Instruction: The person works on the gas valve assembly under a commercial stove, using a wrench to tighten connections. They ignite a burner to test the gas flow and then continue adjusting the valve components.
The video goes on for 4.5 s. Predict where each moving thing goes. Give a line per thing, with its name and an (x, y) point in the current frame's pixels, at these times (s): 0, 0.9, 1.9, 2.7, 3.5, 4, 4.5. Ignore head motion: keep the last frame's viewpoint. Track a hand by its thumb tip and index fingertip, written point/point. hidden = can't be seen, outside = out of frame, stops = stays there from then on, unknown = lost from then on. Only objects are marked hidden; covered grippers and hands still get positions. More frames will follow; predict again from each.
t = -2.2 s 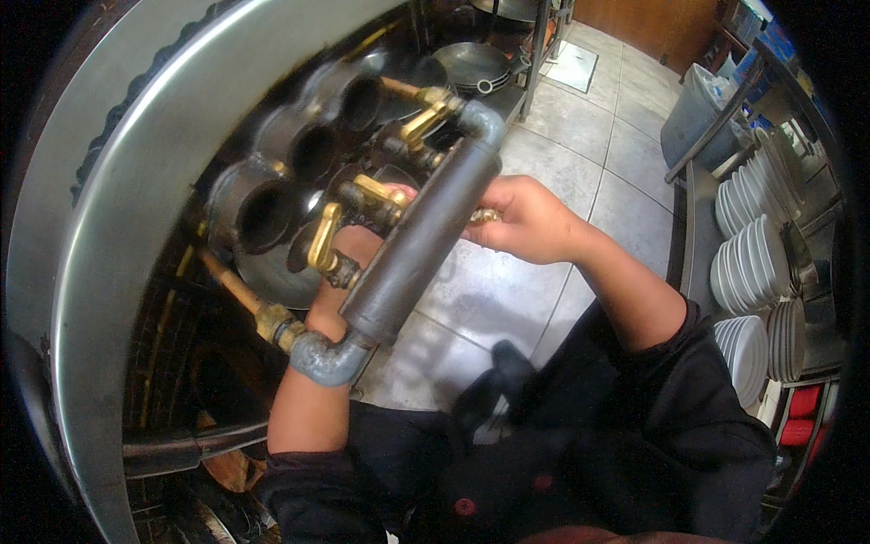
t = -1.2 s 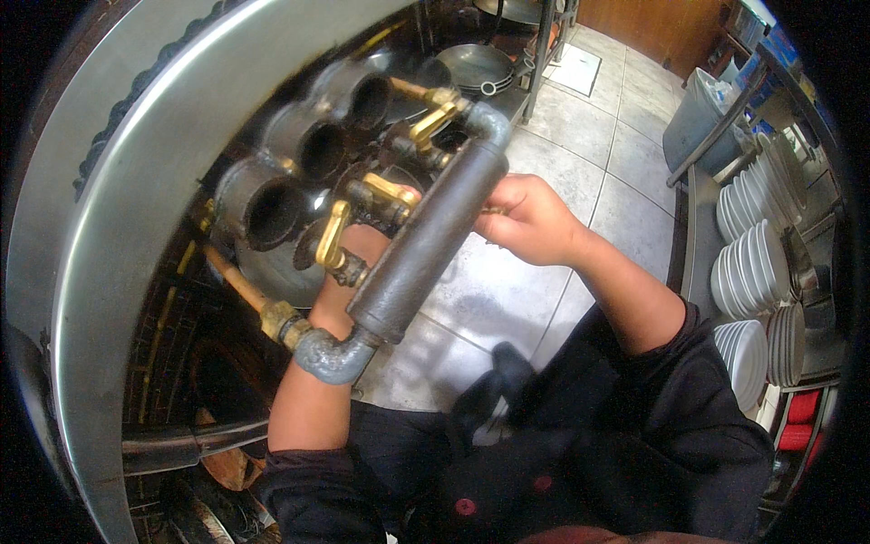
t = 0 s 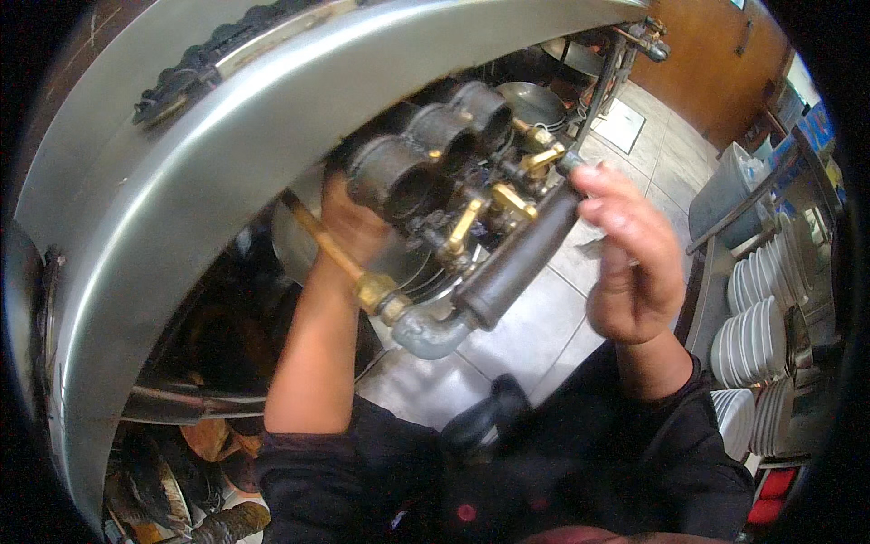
left hand: (405, 195)/(387, 157) (384, 149)/(396, 132) (372, 147)/(388, 126) (386, 147)/(377, 152) (391, 145)/(393, 131) (382, 145)/(392, 128) (428, 177)/(430, 152)
right hand: (606, 228)/(605, 205) (596, 233)/(591, 211) (602, 233)/(587, 208) (605, 235)/(597, 212) stops

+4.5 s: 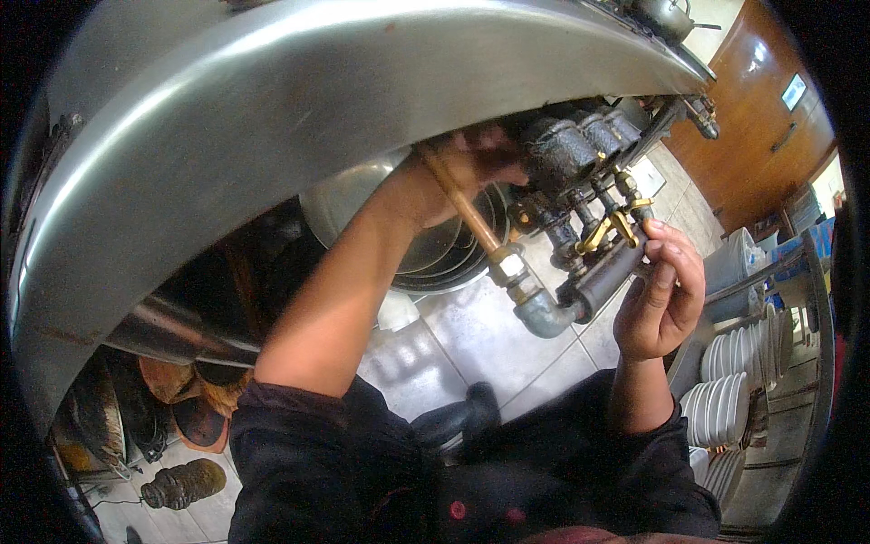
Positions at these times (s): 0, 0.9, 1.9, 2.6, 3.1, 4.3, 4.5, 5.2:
left hand: (524, 170)/(525, 149) (536, 165)/(536, 137) (515, 167)/(501, 146) (505, 183)/(515, 165) (541, 187)/(540, 158) (559, 239)/(563, 230) (565, 246)/(567, 240) (457, 206)/(461, 189)
right hand: (665, 263)/(666, 244) (667, 252)/(664, 228) (664, 252)/(662, 233) (664, 258)/(666, 237) (667, 254)/(666, 238) (588, 246)/(576, 246) (576, 248)/(564, 261) (578, 262)/(566, 252)

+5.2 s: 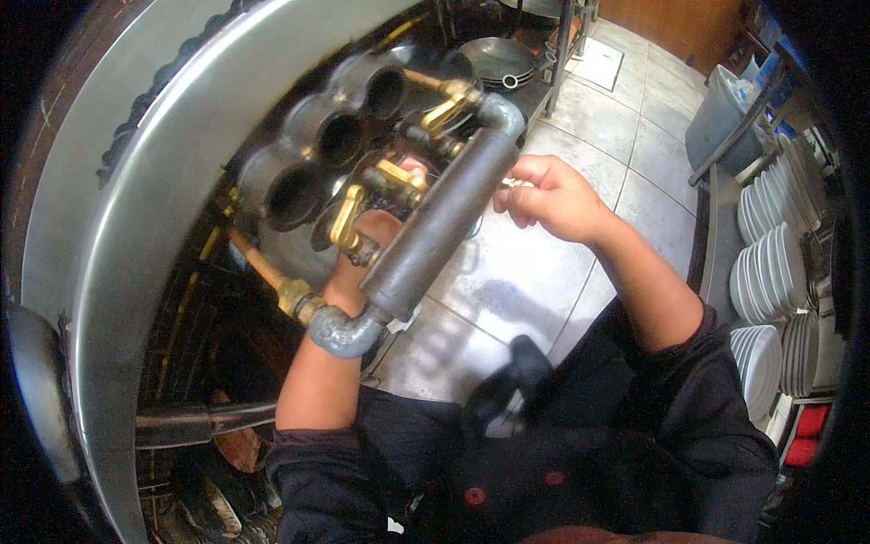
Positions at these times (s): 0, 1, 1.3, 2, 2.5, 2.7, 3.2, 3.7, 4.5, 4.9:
small shiny gold lighter: (517, 184) (514, 203) (529, 178) hidden hidden hidden hidden hidden hidden hidden
left hand: (375, 206)/(375, 186) (436, 212)/(440, 178) (381, 188)/(387, 166) (372, 171)/(369, 129) (313, 144)/(327, 123) (304, 145)/(314, 123) (304, 149)/(318, 131) (308, 144)/(321, 122) (368, 173)/(358, 145) (364, 165)/(366, 139)
right hand: (503, 204)/(489, 199) (495, 208)/(490, 198) (517, 175)/(513, 166) (524, 178)/(502, 157) (540, 181)/(507, 159) (536, 180)/(505, 153) (532, 182)/(508, 156) (539, 181)/(507, 160) (533, 180)/(509, 157) (539, 174)/(512, 151)

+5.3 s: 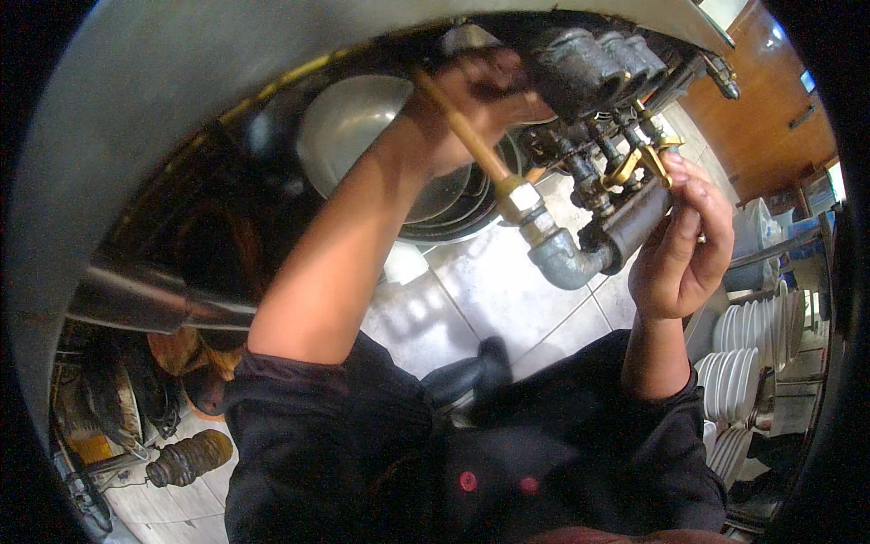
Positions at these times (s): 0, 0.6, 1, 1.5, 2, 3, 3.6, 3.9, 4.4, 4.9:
small shiny gold lighter: hidden hidden hidden hidden (713, 204) hidden (728, 236) hidden hidden hidden
left hand: (548, 110)/(553, 89) (533, 110)/(548, 87) (548, 121)/(558, 98) (537, 112)/(537, 88) (470, 106)/(476, 98) (569, 194)/(572, 185) (466, 82)/(472, 71) (528, 90)/(540, 74) (536, 107)/(541, 80) (492, 36)/(507, 34)
right hand: (694, 212)/(688, 182) (690, 207)/(688, 181) (688, 208)/(687, 182) (689, 213)/(687, 185) (736, 210)/(724, 172) (579, 196)/(568, 218) (712, 220)/(690, 204) (697, 246)/(671, 216) (698, 240)/(672, 215) (697, 238)/(672, 217)

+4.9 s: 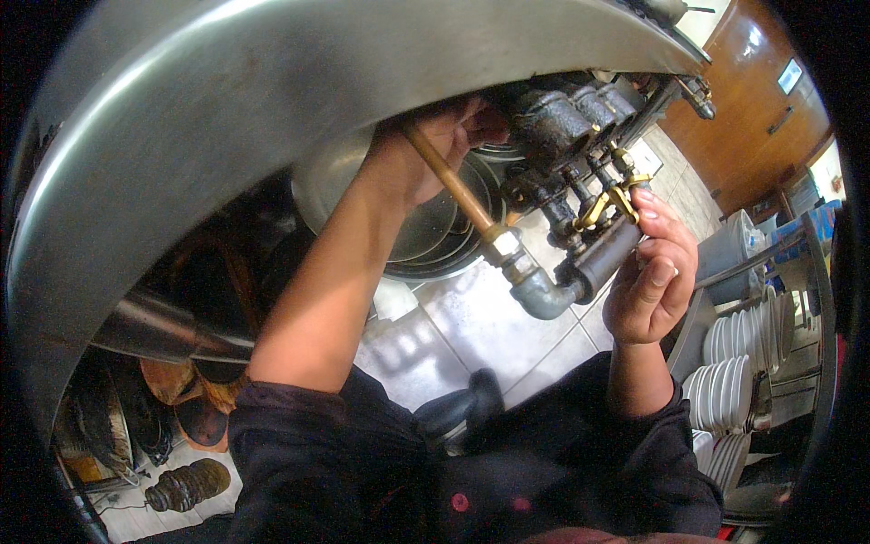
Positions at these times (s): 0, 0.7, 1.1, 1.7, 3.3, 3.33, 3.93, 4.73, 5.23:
small shiny gold lighter: hidden hidden hidden hidden hidden hidden (651, 271) (634, 262) (622, 256)
left hand: (477, 88)/(490, 84) (483, 92)/(496, 86) (481, 97)/(495, 86) (481, 96)/(490, 83) (477, 101)/(489, 86) (477, 102)/(489, 87) (465, 141)/(471, 116) (417, 126)/(427, 113) (421, 128)/(428, 115)

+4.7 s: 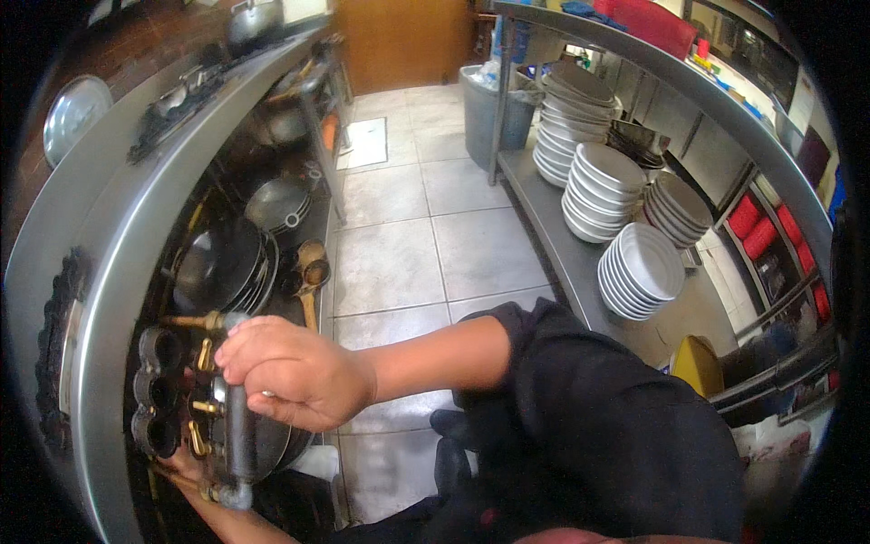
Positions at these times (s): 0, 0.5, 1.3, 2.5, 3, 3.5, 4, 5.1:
small shiny gold lighter: (274, 388) (266, 395) hidden (248, 404) (251, 403) (253, 402) (253, 397) (327, 354)
left hand: (167, 415)/(164, 395) (171, 409)/(168, 392) (171, 405)/(168, 393) (168, 438)/(163, 430) (170, 439)/(166, 433) (172, 442)/(168, 435) (190, 425)/(185, 419) (311, 368)/(310, 365)
right hand: (258, 407)/(260, 400) (258, 405)/(256, 397) (255, 408)/(253, 399) (248, 415)/(252, 402) (249, 417)/(253, 403) (250, 415)/(249, 402) (252, 409)/(252, 398) (322, 368)/(334, 381)

